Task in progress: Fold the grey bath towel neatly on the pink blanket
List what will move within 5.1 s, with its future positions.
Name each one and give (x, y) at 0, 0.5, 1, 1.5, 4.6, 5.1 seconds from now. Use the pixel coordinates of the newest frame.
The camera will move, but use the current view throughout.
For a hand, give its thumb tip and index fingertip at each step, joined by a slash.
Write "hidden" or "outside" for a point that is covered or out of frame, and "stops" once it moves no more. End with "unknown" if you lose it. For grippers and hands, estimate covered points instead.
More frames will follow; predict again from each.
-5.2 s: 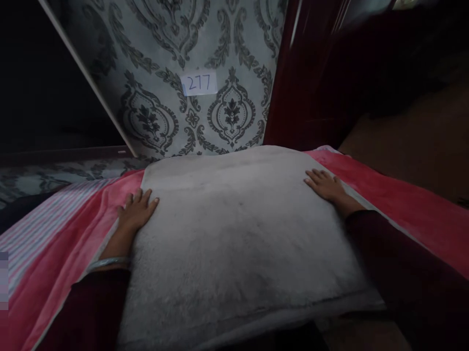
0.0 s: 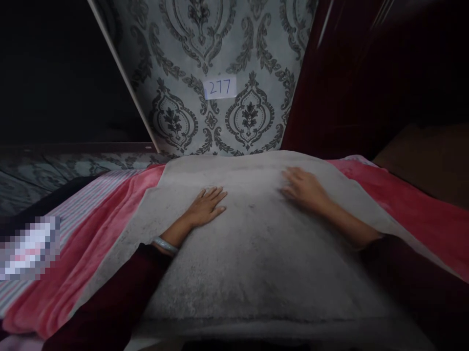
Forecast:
grey bath towel: (245, 232) (245, 232) (245, 232) (245, 232) (256, 229) (258, 241)
left hand: (225, 209)/(227, 194) (212, 206)/(216, 193) (157, 196)/(157, 188) (197, 251)/(200, 227) (152, 203)/(151, 205) (154, 216)/(158, 207)
right hand: (285, 188)/(284, 175) (277, 201)/(270, 189) unknown

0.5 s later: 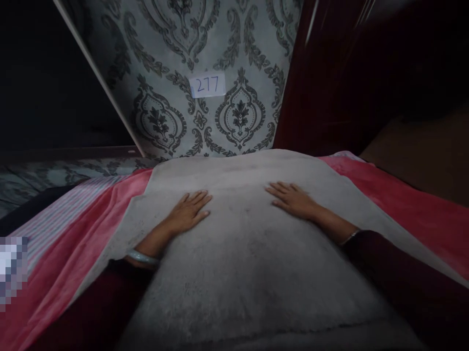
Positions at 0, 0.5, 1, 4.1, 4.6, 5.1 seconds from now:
grey bath towel: (238, 232) (238, 232) (238, 232) (252, 233) (255, 246) (244, 236)
left hand: (206, 211)/(209, 197) (144, 204)/(144, 195) (191, 263)/(194, 236) (139, 212)/(137, 214) (141, 227)/(145, 216) (152, 236)/(150, 219)

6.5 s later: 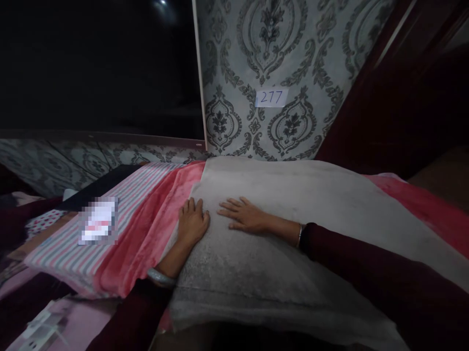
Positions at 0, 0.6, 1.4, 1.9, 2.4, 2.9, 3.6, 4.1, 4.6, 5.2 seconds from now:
grey bath towel: (289, 232) (289, 232) (289, 232) (289, 232) (293, 217) (295, 213) (316, 219) stops
left hand: (205, 211)/(200, 200) (204, 207)/(199, 197) (276, 232)/(274, 212) (284, 237)/(285, 220) (280, 237)/(283, 220) (282, 236)/(283, 221) (296, 239)/(295, 226) (335, 242)/(335, 234) (333, 235)/(338, 222) (307, 200)/(293, 187)
right hand: (227, 221)/(218, 207) (272, 208)/(266, 196) (375, 238)/(364, 221) (402, 237)/(393, 220) (419, 232)/(406, 223) (389, 211)/(375, 203) (401, 247)/(381, 234) (394, 252)/(376, 240) (358, 238)/(342, 220) (370, 197)/(367, 189)

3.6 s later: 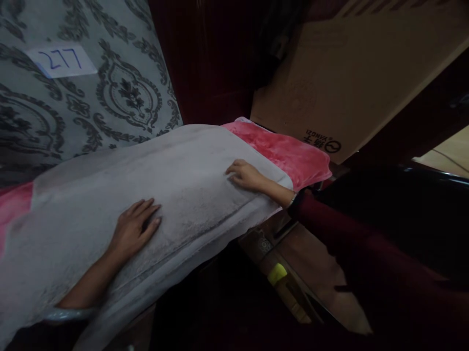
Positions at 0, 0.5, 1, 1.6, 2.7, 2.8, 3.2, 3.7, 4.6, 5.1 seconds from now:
grey bath towel: (165, 195) (165, 195) (165, 195) (165, 195) (165, 195) (165, 195) (177, 190) (168, 194) (178, 197) (178, 197)
left hand: (162, 218)/(167, 205) (194, 199)/(197, 192) (198, 193)/(202, 180) (177, 175)/(167, 168) (173, 172)/(169, 169) (172, 172)/(169, 170) (182, 183)/(182, 175) (206, 199)/(211, 191) (238, 158)/(238, 153) (229, 148)/(227, 141)
right hand: (231, 177)/(224, 174) (228, 183)/(222, 180) (214, 185)/(205, 177) (222, 149)/(222, 143) (254, 158)/(252, 152) (258, 157)/(255, 152) (267, 162)/(260, 160) (257, 170)/(255, 171) (258, 169)/(251, 169) (250, 172)/(245, 163)

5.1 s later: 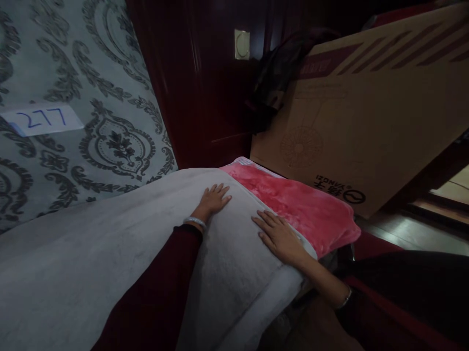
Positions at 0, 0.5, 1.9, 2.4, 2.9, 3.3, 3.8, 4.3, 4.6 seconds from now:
left hand: (230, 197)/(229, 187) (227, 233)/(232, 216) unknown
right hand: (258, 233)/(250, 219) (260, 234)/(252, 220) (260, 236)/(253, 225) outside outside/(163, 331) (164, 350)/(159, 310) outside (148, 314)/(141, 288) (179, 255)/(176, 236)

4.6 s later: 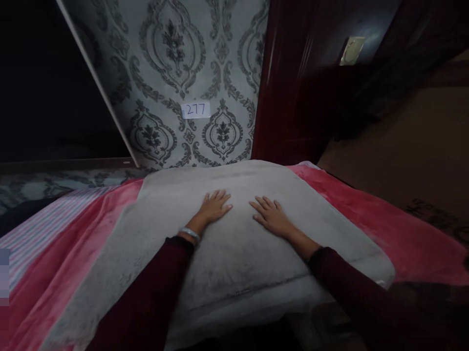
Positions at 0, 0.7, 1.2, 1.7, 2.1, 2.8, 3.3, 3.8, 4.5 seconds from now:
left hand: (231, 206)/(230, 196) (227, 201)/(223, 192) (227, 202)/(223, 192) (227, 202)/(224, 192) (211, 203)/(207, 195) (165, 269)/(165, 245) (114, 301)/(118, 274) (191, 284)/(186, 257) (137, 272)/(142, 253)
right hand: (253, 215)/(250, 202) (274, 185)/(272, 180) (288, 180)/(288, 175) (271, 195)/(267, 188) (287, 197)/(285, 188) (299, 246)/(289, 228) (332, 248)/(320, 227) (246, 265)/(237, 244) (240, 272)/(232, 252)

